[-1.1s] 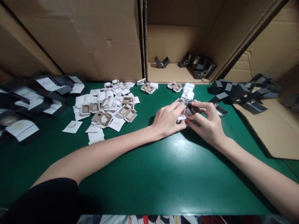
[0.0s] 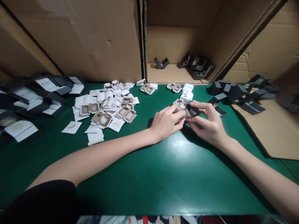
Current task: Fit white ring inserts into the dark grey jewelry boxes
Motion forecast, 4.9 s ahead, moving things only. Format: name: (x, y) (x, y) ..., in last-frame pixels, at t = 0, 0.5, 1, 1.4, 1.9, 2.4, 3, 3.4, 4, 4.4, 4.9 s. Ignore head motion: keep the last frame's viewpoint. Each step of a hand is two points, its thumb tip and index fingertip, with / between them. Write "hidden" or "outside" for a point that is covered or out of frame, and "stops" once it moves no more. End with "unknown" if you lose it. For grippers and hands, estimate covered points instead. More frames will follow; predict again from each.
white ring insert: (182, 119) (181, 119) (181, 120) (182, 120) (183, 119) (184, 119) (185, 124) (185, 125) stops
left hand: (181, 120)/(181, 121) (174, 119)/(182, 120) (179, 121)/(182, 118) (181, 121)/(179, 120) (181, 126)/(181, 124) (185, 130)/(186, 126) (183, 127)/(187, 123) (179, 127)/(188, 123) (184, 129)/(189, 125) stops
right hand: (190, 121)/(189, 123) (190, 122)/(189, 124) (190, 121)/(188, 122) (191, 120)/(188, 121) (191, 119)/(187, 119) (189, 118)/(187, 118) (190, 117)/(187, 118) (190, 117)/(189, 119) (190, 118)/(186, 119) (190, 120)/(188, 120) (191, 120)/(186, 117)

